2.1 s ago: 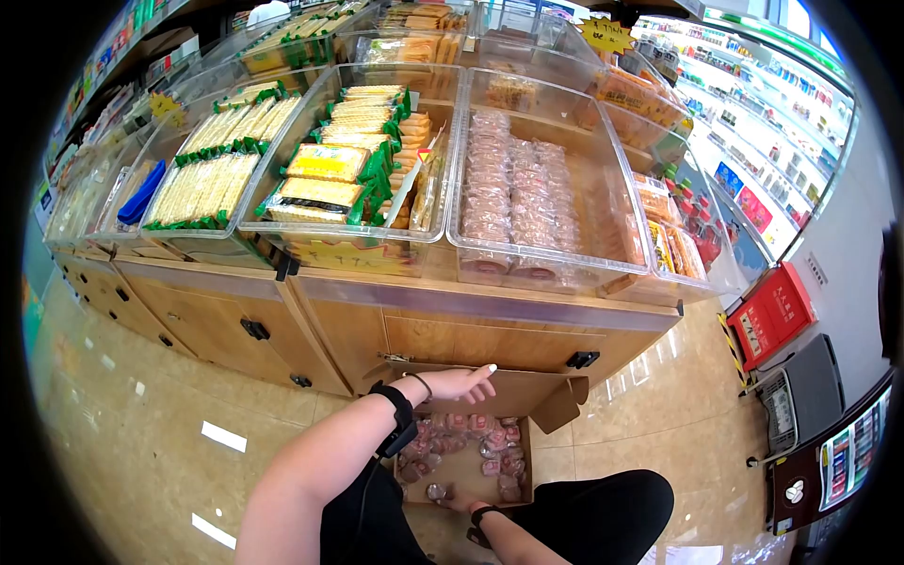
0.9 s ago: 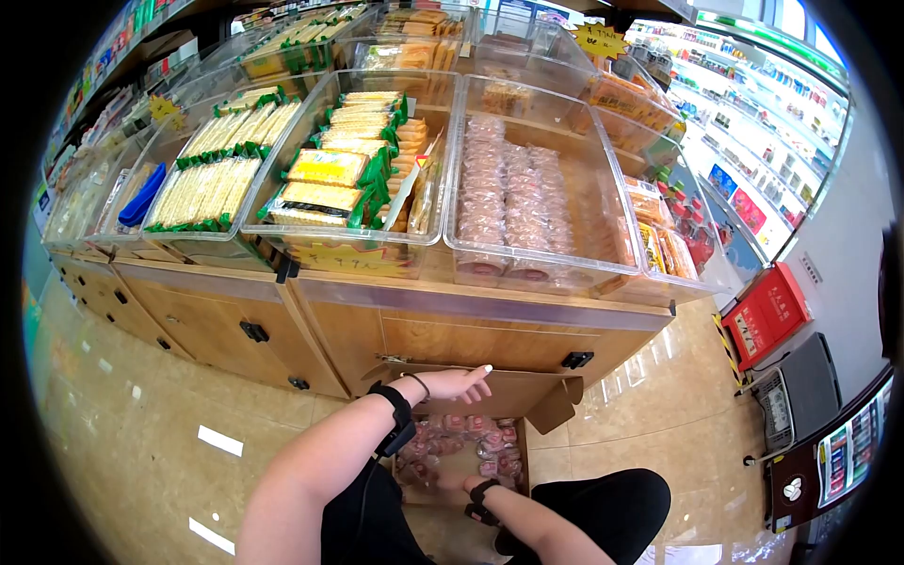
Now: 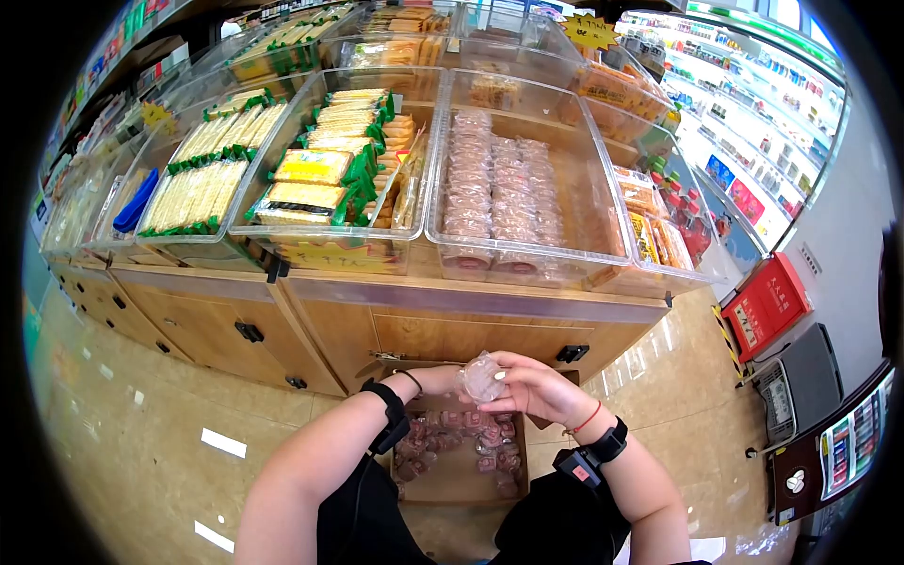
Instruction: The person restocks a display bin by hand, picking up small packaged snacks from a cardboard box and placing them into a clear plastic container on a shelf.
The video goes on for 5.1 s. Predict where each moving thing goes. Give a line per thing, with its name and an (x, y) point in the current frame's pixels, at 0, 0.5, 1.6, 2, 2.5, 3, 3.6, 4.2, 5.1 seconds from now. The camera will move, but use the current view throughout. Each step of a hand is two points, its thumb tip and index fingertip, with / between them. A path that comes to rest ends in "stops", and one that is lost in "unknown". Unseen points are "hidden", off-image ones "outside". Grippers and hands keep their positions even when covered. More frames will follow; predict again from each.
small pink wrapped snack: (482, 379) (500, 366) (497, 368) (565, 200) (513, 140) (510, 147) hidden hidden hidden
left hand: (475, 382)/(479, 388) (480, 361)/(481, 387) (480, 363)/(481, 388) (481, 363)/(482, 390) (481, 363)/(481, 390) (480, 362)/(481, 390) (481, 359)/(484, 388) (488, 354)/(494, 386) (474, 353)/(478, 384)
right hand: (504, 374)/(478, 364) (515, 355)/(495, 351) (512, 357)/(495, 354) (574, 218)/(561, 186) (524, 136)/(518, 126) (524, 157)/(510, 156) (531, 264)/(491, 264) (479, 448)/(478, 435) (502, 455)/(503, 452)

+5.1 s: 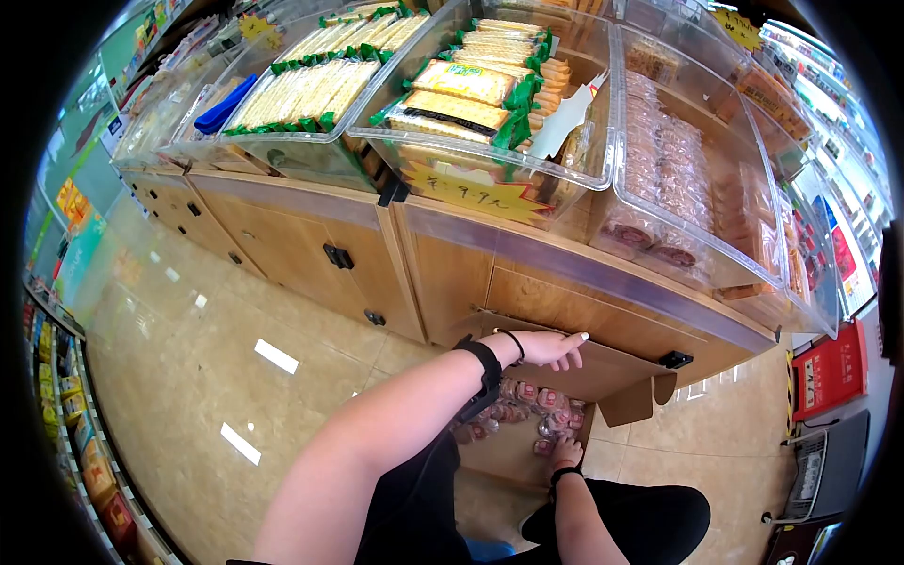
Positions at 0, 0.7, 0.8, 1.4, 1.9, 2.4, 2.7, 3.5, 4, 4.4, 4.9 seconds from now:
small pink wrapped snack: (562, 444) (541, 413) (554, 407) (610, 388) (784, 140) (689, 118) (689, 122) hidden hidden hidden hidden
small pink wrapped snack: hidden hidden hidden hidden hidden hidden hidden hidden (539, 466) (536, 467) (548, 444)
right hand: (561, 442)/(563, 439) (547, 407)/(536, 401) (564, 398)/(550, 393) (613, 390)/(612, 369) (812, 155)/(809, 130) (695, 127)/(692, 120) (706, 134)/(686, 127) (543, 415)/(545, 412) (529, 467)/(548, 453) (527, 472)/(544, 464) (542, 443)/(539, 447)

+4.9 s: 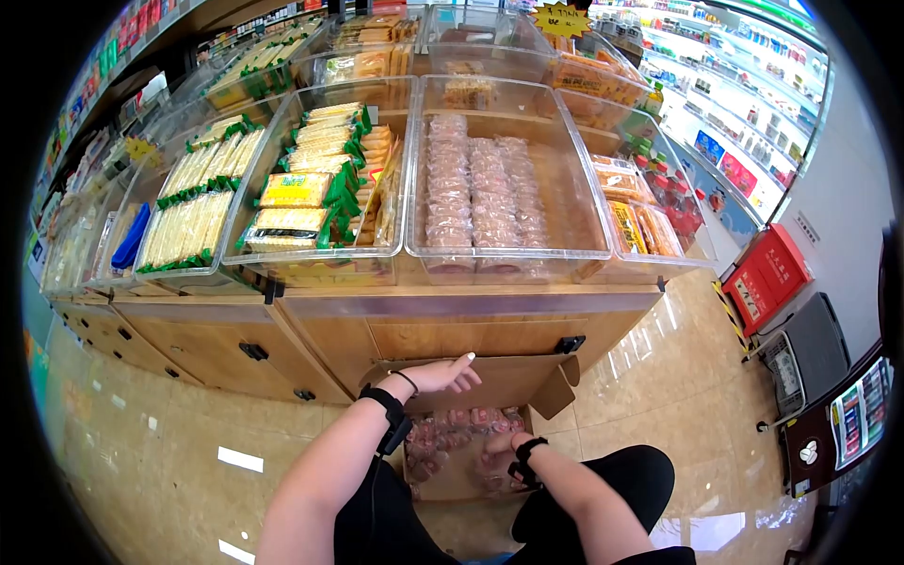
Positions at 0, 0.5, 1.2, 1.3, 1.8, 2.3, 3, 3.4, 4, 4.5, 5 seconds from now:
small pink wrapped snack: (492, 455) (510, 398) (527, 376) (537, 336) (488, 104) (490, 141) hidden hidden hidden hidden hidden
small pink wrapped snack: hidden hidden hidden hidden hidden hidden hidden hidden (483, 475) (487, 470) (493, 391)
right hand: (485, 456)/(486, 460) (531, 392)/(504, 381) (542, 382)/(531, 359) (558, 348)/(545, 319) (501, 95)/(492, 87) (501, 142)/(478, 143) (463, 471)/(459, 467) (489, 455)/(495, 450) (484, 487)/(484, 477) (479, 474)/(473, 470) (510, 378)/(488, 380)

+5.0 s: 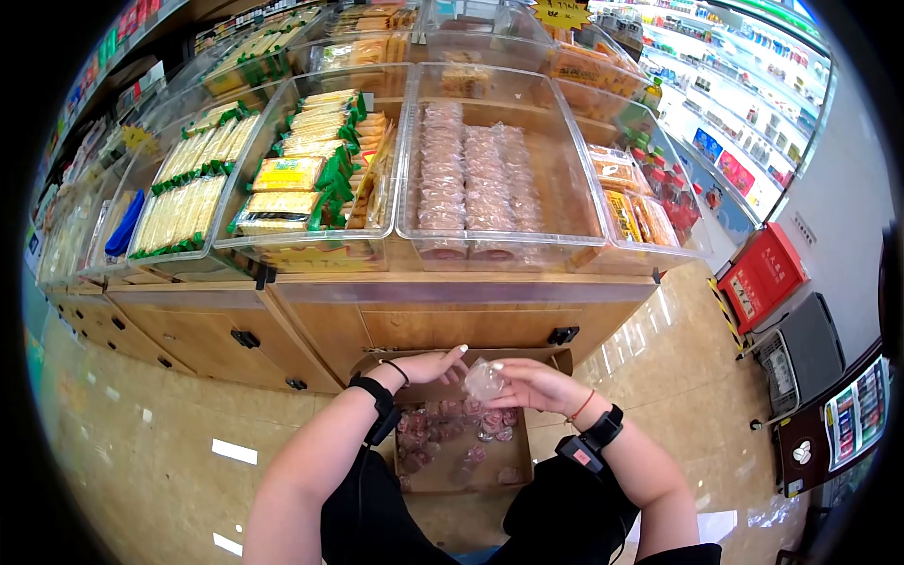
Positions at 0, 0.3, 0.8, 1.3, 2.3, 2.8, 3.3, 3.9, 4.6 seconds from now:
small pink wrapped snack: (484, 380) (482, 367) (501, 349) (496, 366) (478, 116) hidden hidden hidden hidden
right hand: (503, 367)/(480, 368) (508, 352)/(482, 356) (516, 340)/(490, 337) (499, 373)/(490, 356) (485, 114)/(480, 109) (490, 92)/(471, 83) (448, 437)/(444, 429) (487, 476)/(489, 470) (488, 460)/(491, 460)

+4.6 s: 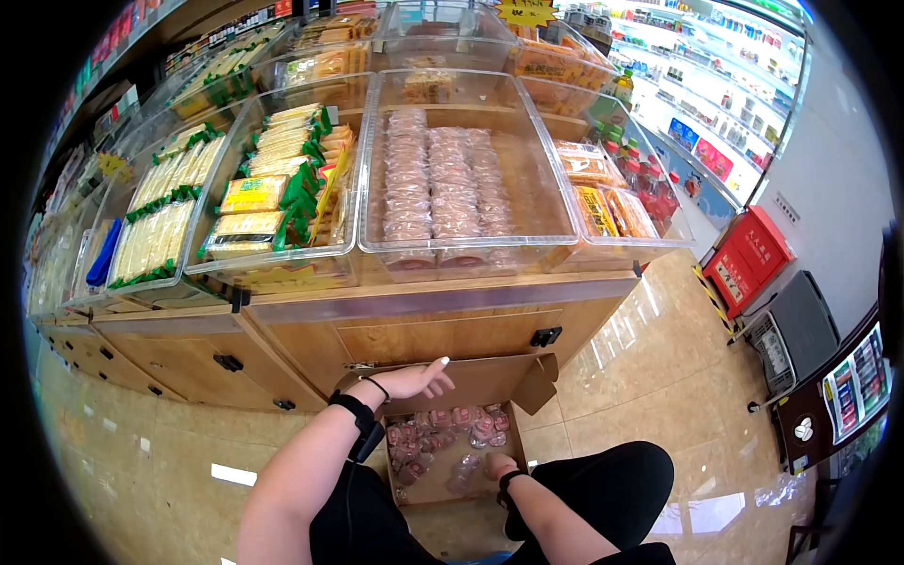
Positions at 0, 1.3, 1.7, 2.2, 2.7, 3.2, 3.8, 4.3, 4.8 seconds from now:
small pink wrapped snack: (490, 465) (507, 370) (492, 372) (481, 345) (445, 95) (444, 120) hidden hidden hidden
right hand: (483, 468)/(486, 467) (511, 344)/(474, 359) (511, 340)/(467, 360) (505, 352)/(490, 327) (454, 89)/(449, 81) (456, 125)/(438, 123) (428, 453)/(421, 444) (479, 460)/(491, 454) (504, 473)/(506, 471)

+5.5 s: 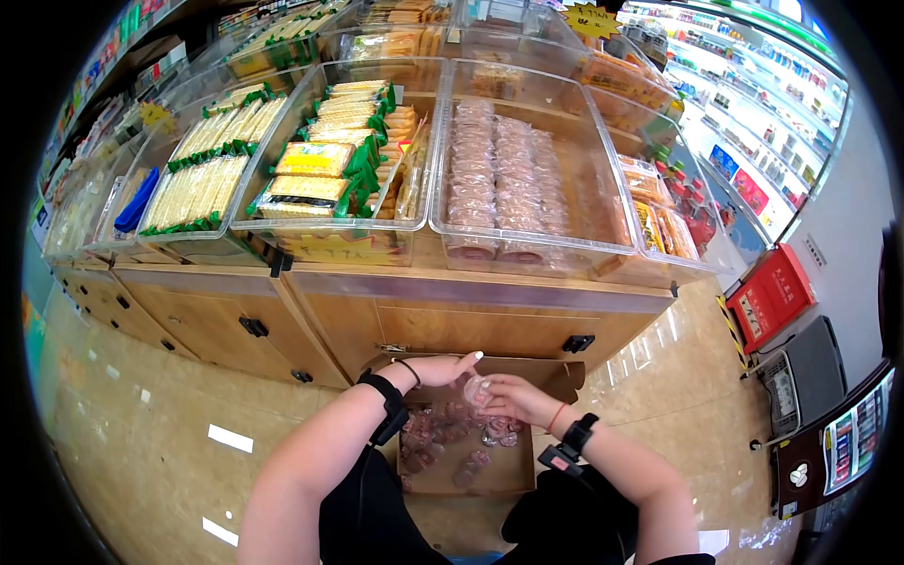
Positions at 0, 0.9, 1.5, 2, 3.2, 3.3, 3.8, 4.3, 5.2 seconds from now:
small pink wrapped snack: (477, 391) (553, 307) (512, 88) hidden hidden hidden hidden hidden hidden
small pink wrapped snack: hidden hidden hidden hidden hidden (477, 464) (465, 472) (472, 467) (498, 395)
right hand: (489, 385)/(477, 385) (590, 319)/(586, 292) (531, 87)/(524, 83) (529, 102)/(510, 97) (458, 472)/(465, 453) (462, 472)/(472, 452) (459, 475)/(464, 464) (466, 466)/(469, 460) (514, 378)/(497, 378)

